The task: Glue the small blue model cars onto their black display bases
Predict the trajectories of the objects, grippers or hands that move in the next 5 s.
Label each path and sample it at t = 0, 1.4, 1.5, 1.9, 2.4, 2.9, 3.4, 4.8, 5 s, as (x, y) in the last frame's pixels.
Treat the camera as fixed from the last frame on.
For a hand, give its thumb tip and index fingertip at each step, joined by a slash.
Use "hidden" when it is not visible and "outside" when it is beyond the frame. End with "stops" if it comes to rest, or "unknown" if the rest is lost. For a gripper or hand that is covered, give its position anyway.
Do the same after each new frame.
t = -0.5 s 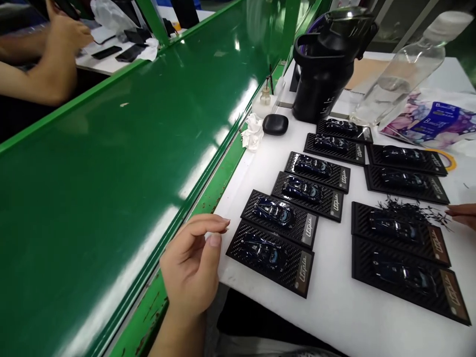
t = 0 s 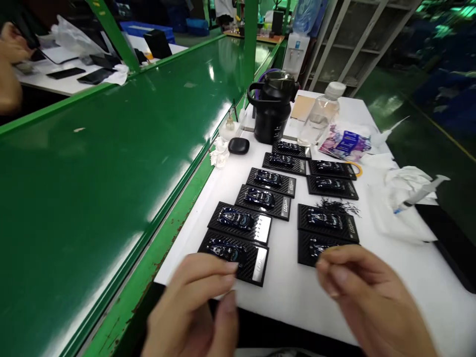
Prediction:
tiny black model part: hidden (353, 355) (349, 351) outside hidden hidden hidden (217, 292) (220, 292)
left hand: (228, 286)/(236, 278) (325, 343)/outside (324, 346)/outside (330, 355)/outside (328, 355)/outside (231, 265)/(239, 265) (234, 259)/(241, 257) (206, 292)/(207, 299) (210, 292)/(213, 296)

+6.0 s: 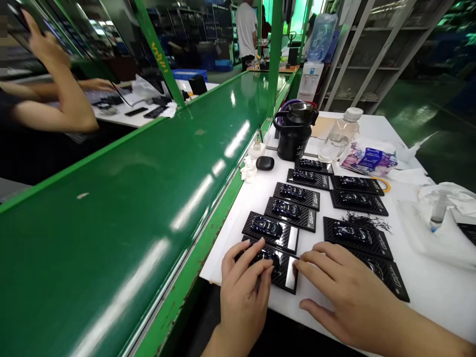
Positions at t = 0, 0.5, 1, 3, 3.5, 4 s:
left hand: (264, 266)/(273, 264) (265, 264)/(273, 264) (258, 266)/(250, 237) (260, 283)/(252, 242) (265, 288)/(251, 246) (256, 275)/(247, 239)
right hand: (304, 294)/(292, 270) (297, 293)/(275, 266) (296, 295)/(274, 270) unknown

